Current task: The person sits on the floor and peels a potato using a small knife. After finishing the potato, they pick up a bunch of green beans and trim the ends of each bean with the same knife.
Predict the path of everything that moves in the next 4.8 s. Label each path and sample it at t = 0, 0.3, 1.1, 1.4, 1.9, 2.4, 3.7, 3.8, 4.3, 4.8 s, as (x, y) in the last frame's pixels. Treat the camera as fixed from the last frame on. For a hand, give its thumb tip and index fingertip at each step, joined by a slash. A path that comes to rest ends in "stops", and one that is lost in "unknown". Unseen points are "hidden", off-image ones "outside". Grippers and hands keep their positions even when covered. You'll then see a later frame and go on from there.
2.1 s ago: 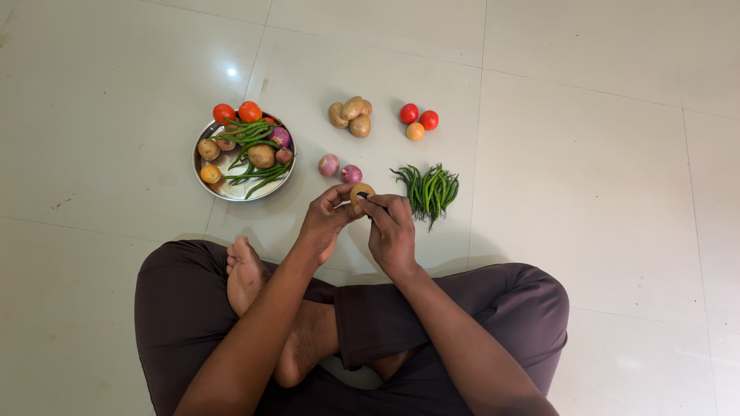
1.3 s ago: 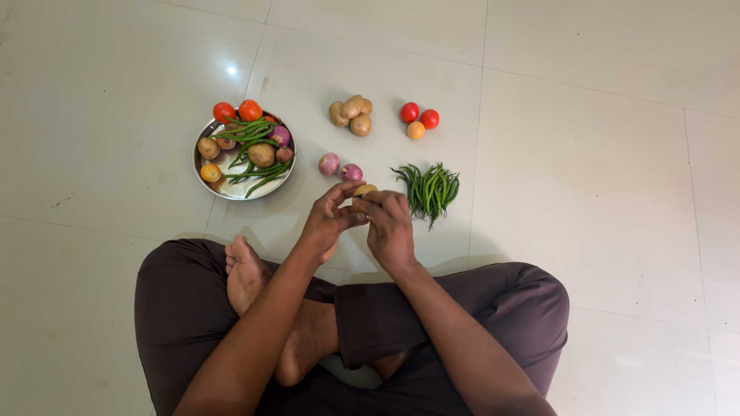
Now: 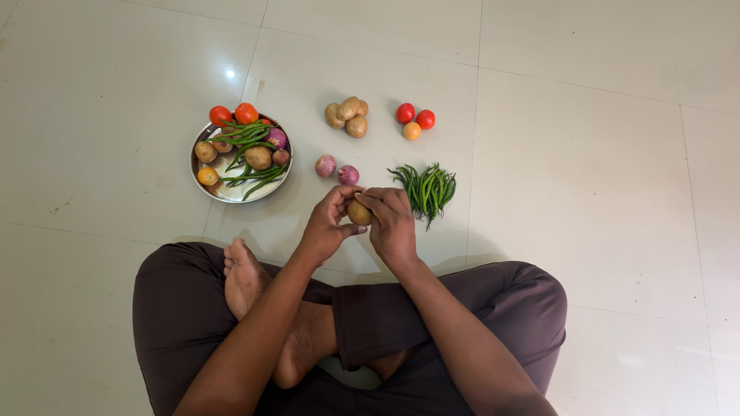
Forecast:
brown potato: (360, 211) (343, 190) (354, 205) (347, 193) (352, 201) (347, 200) (352, 189) (356, 192) (355, 196) (363, 200)
small black cloth: (363, 199) (365, 208) (361, 191) (379, 204) (372, 198) (368, 201) (354, 198) (359, 192) (374, 200) (383, 194)
left hand: (366, 231)/(363, 191) (354, 209)/(341, 173) (364, 226)/(357, 188) (358, 214)/(341, 177) (365, 222)/(346, 188) (362, 217)/(342, 186) (354, 203)/(349, 175) (356, 207)/(351, 178) (343, 195)/(351, 182) (351, 204)/(360, 183)
right hand: (376, 210)/(359, 194) (378, 212)/(361, 199) (375, 209)/(362, 192) (385, 207)/(372, 194) (377, 206)/(368, 188) (376, 212)/(366, 194) (367, 215)/(354, 197) (372, 207)/(360, 192) (377, 203)/(369, 184) (385, 198)/(374, 180)

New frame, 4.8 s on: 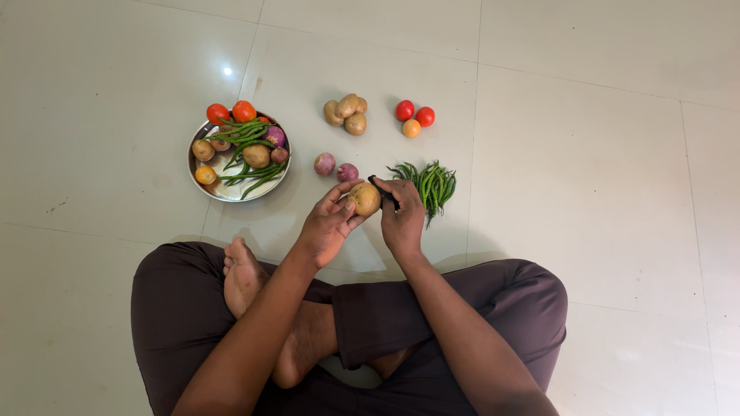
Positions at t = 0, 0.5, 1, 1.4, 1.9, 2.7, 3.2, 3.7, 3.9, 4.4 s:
brown potato: (364, 199) (352, 188) (363, 195) (358, 197) (356, 194) (358, 202) (359, 208) (355, 200) (343, 196) (354, 205)
small black cloth: (384, 193) (361, 201) (383, 193) (362, 189) (354, 198) (371, 202) (380, 205) (372, 200) (363, 209) (373, 206)
left hand: (352, 203)/(360, 182) (347, 199)/(347, 174) (360, 209)/(359, 177) (358, 209)/(355, 180) (357, 204)/(354, 181) (362, 218)/(359, 190) (367, 217)/(362, 191) (354, 204)/(354, 187) (347, 201)/(341, 187) (353, 216)/(352, 193)
right hand: (386, 197)/(375, 179) (373, 212)/(358, 194) (385, 199)/(377, 179) (376, 204)/(362, 189) (371, 210)/(357, 198) (367, 212)/(354, 205) (378, 203)/(361, 192) (375, 200)/(364, 182) (366, 213)/(358, 193) (372, 208)/(365, 192)

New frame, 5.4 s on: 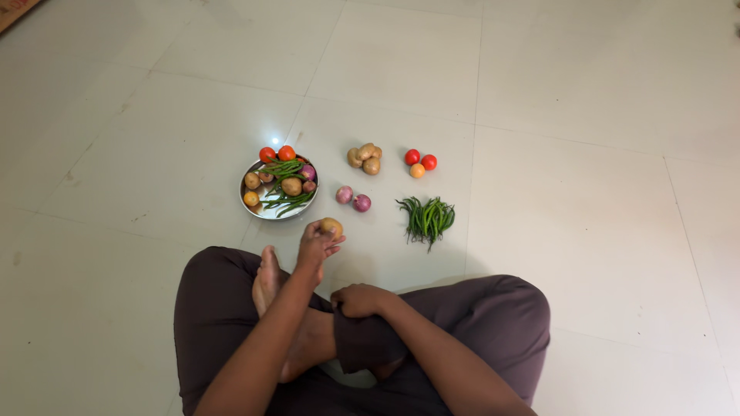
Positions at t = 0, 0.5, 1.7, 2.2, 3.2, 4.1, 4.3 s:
brown potato: (331, 228) (349, 214) (365, 216) (363, 216) (344, 168) hidden hidden
small black cloth: (384, 224) (385, 223) (376, 209) (381, 214) (375, 211) (370, 216) (369, 216)
left hand: (333, 229)/(327, 222) (337, 209)/(345, 203) (361, 217)/(364, 204) (365, 223)/(367, 202) (357, 174)/(334, 162) (386, 163)/(371, 136) (383, 156)/(370, 130)
right hand: (346, 310)/(335, 309) (386, 221)/(384, 215) (379, 215)/(371, 203) (385, 217)/(376, 205) (381, 215)/(369, 204) (376, 217)/(366, 210) (377, 218)/(365, 211)

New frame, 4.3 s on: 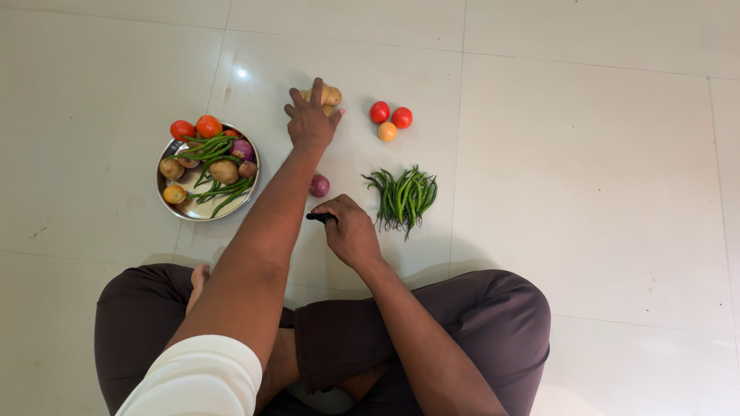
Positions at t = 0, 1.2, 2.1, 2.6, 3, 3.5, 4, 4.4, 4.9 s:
small black cloth: (323, 217) (316, 261) (308, 254) (308, 253) (316, 242) hidden hidden hidden (334, 262)
bunch of green chilies: (207, 149) (207, 149) (207, 149) (206, 146) (172, 164) (312, 255) (332, 227) (310, 232) (287, 231)
left hand: (341, 114)/(318, 79) (165, 172)/(158, 167) (215, 164)/(207, 141) (210, 158)/(200, 143) (186, 170)/(185, 163) (316, 251)/(315, 243) (271, 213)/(273, 200) (320, 223)/(332, 210) (295, 211)/(308, 215)
right hand: (333, 218)/(316, 211) (326, 259)/(314, 259) (318, 255)/(303, 251) (317, 255)/(302, 251) (322, 238)/(305, 238) (321, 267)/(308, 233) (333, 237)/(342, 237) (312, 239)/(310, 242) (313, 239)/(308, 240)

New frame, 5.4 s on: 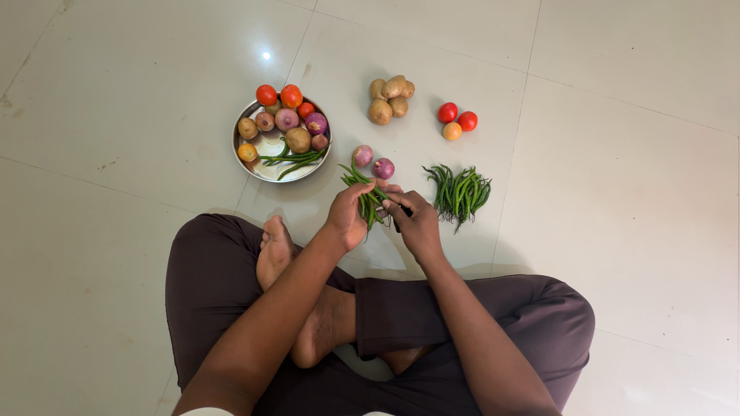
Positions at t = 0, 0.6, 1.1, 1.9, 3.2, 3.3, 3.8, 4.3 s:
small black cloth: (401, 216) (400, 219) (403, 216) (417, 216) (413, 196) (406, 195) (401, 198) (438, 188)
left hand: (369, 184)/(381, 184) (364, 185)/(379, 177) (372, 180)/(375, 178) (368, 180)/(366, 186) (394, 198)/(392, 203) (393, 196)/(391, 202) (387, 195)/(382, 202) (393, 201)/(387, 207)
right hand: (386, 204)/(385, 195) (387, 209)/(388, 204) (392, 204)/(394, 191) (412, 193)/(409, 186) (419, 191)/(422, 186) (412, 193)/(413, 187) (399, 201)/(402, 177) (437, 186)/(445, 170)

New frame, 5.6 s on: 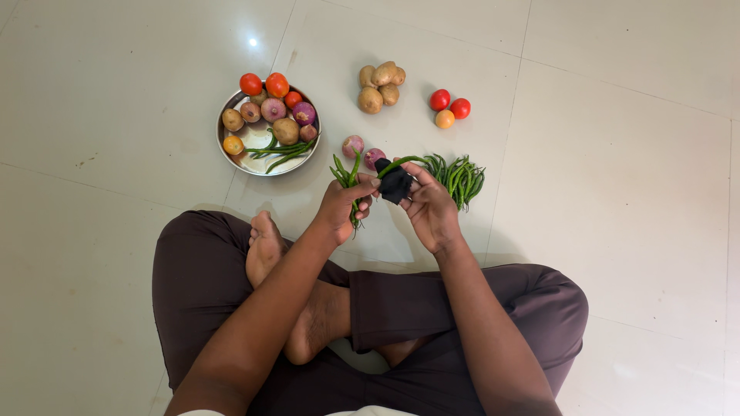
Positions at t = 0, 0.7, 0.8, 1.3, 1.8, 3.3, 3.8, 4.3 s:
small black cloth: (394, 183) (422, 175) (412, 181) (430, 175) (409, 180) (415, 178) (560, 155) (550, 155)
bunch of green chilies: (348, 183) (360, 189) (359, 188) (361, 188) (363, 188) (371, 197) (377, 190) (418, 189)
single long green chili: (401, 162) (414, 177) (414, 178) (415, 179) (415, 177) (400, 187) (421, 178) hidden
left hand: (375, 184)/(372, 187) (387, 196)/(384, 200) (385, 196)/(381, 200) (387, 197)/(383, 201) (388, 197)/(378, 197) (382, 202)/(374, 197) (399, 201)/(394, 204) (437, 200)/(434, 202)
right hand: (416, 194)/(401, 162) (416, 181)/(421, 163) (407, 187)/(409, 171) (424, 178)/(424, 166) (414, 178)/(409, 176) (419, 175)/(414, 174) (571, 153)/(566, 153) (559, 151)/(554, 150)

